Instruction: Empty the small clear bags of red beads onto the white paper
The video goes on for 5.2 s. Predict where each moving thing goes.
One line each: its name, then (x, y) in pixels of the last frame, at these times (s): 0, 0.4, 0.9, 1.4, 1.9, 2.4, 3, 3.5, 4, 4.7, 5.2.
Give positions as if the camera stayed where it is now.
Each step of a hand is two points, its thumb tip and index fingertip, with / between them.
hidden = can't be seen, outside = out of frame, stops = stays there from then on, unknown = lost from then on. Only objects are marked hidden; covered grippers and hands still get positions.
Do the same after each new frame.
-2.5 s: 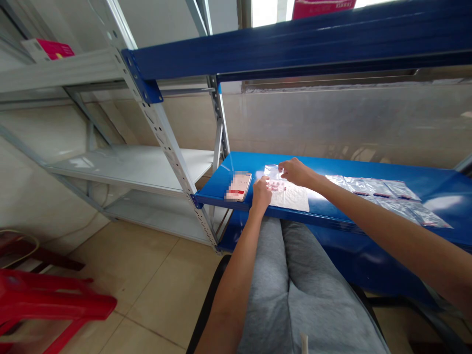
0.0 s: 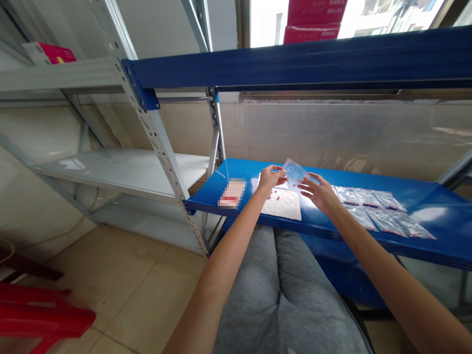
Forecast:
small clear zip bag: (294, 173) (288, 179) (281, 178) (277, 180) (273, 182) (274, 182) (279, 179) (285, 184) (296, 179) stops
left hand: (287, 172)/(284, 171) (282, 180)/(278, 181) (278, 180)/(269, 180) (270, 184)/(269, 179) (266, 189)/(268, 188) (266, 190)/(269, 190) (259, 190)/(263, 185) (283, 179)/(277, 173) (282, 177)/(284, 169) (279, 184)/(281, 181) (279, 183)/(281, 182)
right hand: (303, 178)/(305, 174) (293, 184)/(295, 184) (287, 178)/(294, 179) (285, 177)/(289, 179) (282, 182)/(282, 180) (279, 182)/(287, 181) (287, 177)/(295, 179) (285, 184)/(296, 183) (302, 182)/(302, 177) (299, 185)/(295, 184) (301, 185)/(298, 184)

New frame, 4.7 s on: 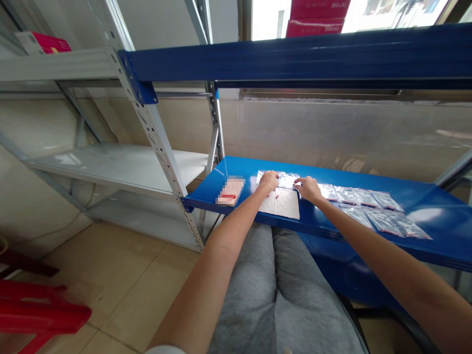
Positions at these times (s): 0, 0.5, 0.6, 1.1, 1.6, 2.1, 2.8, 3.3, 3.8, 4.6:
small clear zip bag: (328, 192) (328, 192) (328, 192) (325, 192) (320, 197) (303, 198) (294, 201) (294, 203) (295, 206) (289, 206)
left hand: (278, 183)/(280, 179) (278, 182)/(280, 180) (279, 179)/(282, 179) (317, 197)/(320, 194) (317, 195)/(320, 194) (307, 203)/(306, 203) (296, 208)/(296, 210) (296, 206)/(296, 204) (292, 204)/(296, 208) (282, 205)/(292, 203)
right hand: (297, 184)/(294, 183) (299, 184)/(297, 183) (303, 183)/(301, 182) (323, 201)/(316, 198) (325, 197)/(321, 200) (304, 197)/(302, 200) (296, 203)/(294, 204) (296, 206)/(296, 208) (296, 205)/(297, 207) (296, 205)/(295, 212)

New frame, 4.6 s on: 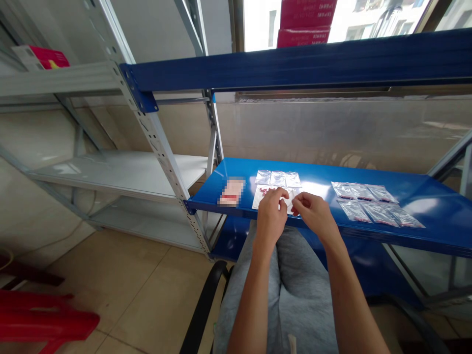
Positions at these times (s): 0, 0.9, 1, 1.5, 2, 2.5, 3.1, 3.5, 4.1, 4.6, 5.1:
small clear zip bag: (288, 203) (279, 205) (277, 204) (281, 202) (278, 202) (275, 182) (270, 184) (268, 185) (270, 184) (272, 184) (274, 185)
left hand: (282, 202)/(290, 200) (277, 202)/(280, 195) (275, 202)/(277, 196) (270, 202)/(273, 195) (268, 206)/(272, 199) (254, 189)/(257, 184) (270, 194)/(272, 192) (270, 196)/(273, 195) (273, 195)/(273, 196) (273, 195)/(274, 196) (269, 196)/(273, 194)
right hand: (294, 202)/(294, 208) (284, 205)/(279, 204) (284, 206)/(281, 200) (290, 198)/(283, 201) (285, 209)/(285, 207) (283, 180)/(287, 180) (281, 178)/(279, 183) (279, 179)/(277, 184) (277, 181)/(274, 180) (280, 178)/(276, 180) (283, 176)/(279, 178)

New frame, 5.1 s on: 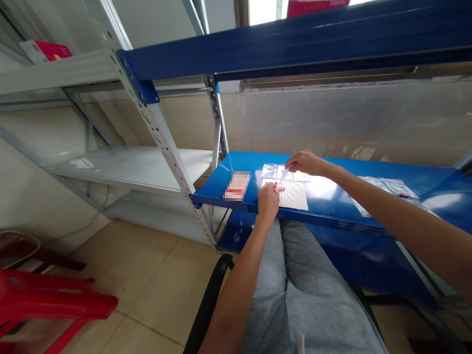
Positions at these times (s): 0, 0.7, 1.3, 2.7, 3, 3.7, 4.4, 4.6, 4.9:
small clear zip bag: (281, 178) (296, 170) (277, 166) (272, 168) stops
small clear zip bag: (369, 206) (369, 206) (369, 206) (364, 200) (346, 205) (335, 188) (312, 187) (314, 188) (314, 192)
left hand: (276, 190)/(279, 188) (293, 179)/(288, 176) (271, 164)/(273, 163) (334, 204)/(337, 196) (333, 203)/(333, 197) (325, 193)/(328, 195) (318, 195)/(310, 201) (315, 193)/(309, 201) (308, 194)/(306, 199)
right hand: (290, 169)/(286, 171) (301, 177)/(304, 177) (285, 173)/(282, 170) (353, 206)/(353, 200) (347, 211)/(344, 205) (329, 193)/(324, 197) (311, 193)/(306, 199) (313, 193)/(307, 200) (315, 195)/(307, 201)

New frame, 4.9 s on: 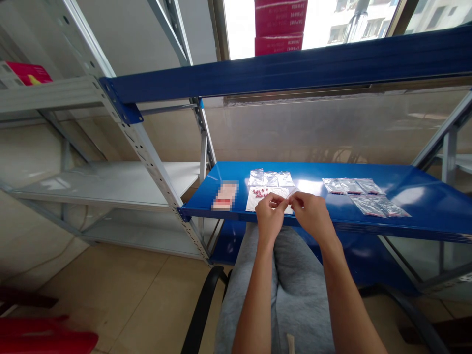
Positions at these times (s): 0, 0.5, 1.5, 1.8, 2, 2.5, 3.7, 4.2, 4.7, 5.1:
small clear zip bag: (288, 199) (286, 197) (286, 199) (281, 201) (283, 200) (281, 203) (275, 203) (264, 193) (258, 189) (257, 190)
left hand: (288, 200)/(287, 204) (280, 195)/(279, 197) (249, 181)/(234, 170) (278, 201)/(281, 192) (283, 202)/(288, 196) (278, 207)/(285, 201) (270, 213)/(270, 204) (250, 200)/(249, 194) (254, 198)/(255, 192) (253, 198)/(256, 194)
right hand: (295, 201)/(288, 206) (293, 198)/(295, 207) (289, 198)/(286, 206) (284, 202)/(286, 212) (283, 204)/(289, 212) (285, 206)/(283, 213) (281, 209)/(283, 209) (273, 189)/(274, 191) (266, 185)/(264, 189) (264, 187)/(260, 185)

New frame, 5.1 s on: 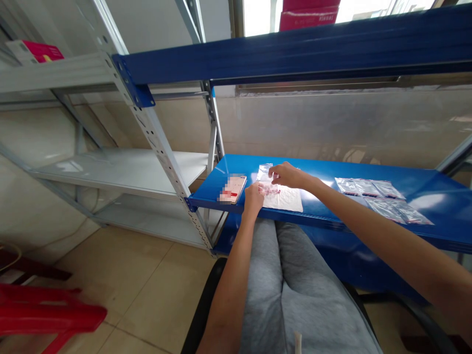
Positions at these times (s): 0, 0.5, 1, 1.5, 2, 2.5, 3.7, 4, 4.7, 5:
small clear zip bag: (267, 184) (268, 184) (266, 183) (268, 184) (283, 173) (286, 176) (282, 170) stops
small clear zip bag: (347, 185) (347, 185) (347, 185) (347, 185) (347, 185) (347, 185) (347, 185) (344, 183) (343, 197) (323, 191)
left hand: (262, 192)/(265, 188) (260, 193)/(263, 185) (263, 197)/(260, 189) (264, 196)/(262, 189) (275, 187)/(272, 185) (275, 178)/(276, 175) (285, 177)/(291, 174) (327, 190)/(334, 186) (334, 190)/(335, 191) (324, 199)/(327, 195)
right hand: (274, 181)/(270, 179) (277, 181)/(272, 180) (278, 181)/(273, 180) (280, 179)/(276, 177) (289, 174)/(293, 174) (295, 178)/(297, 177) (298, 173)/(296, 170) (338, 187)/(337, 183) (338, 188)/(335, 193) (320, 192)/(320, 195)

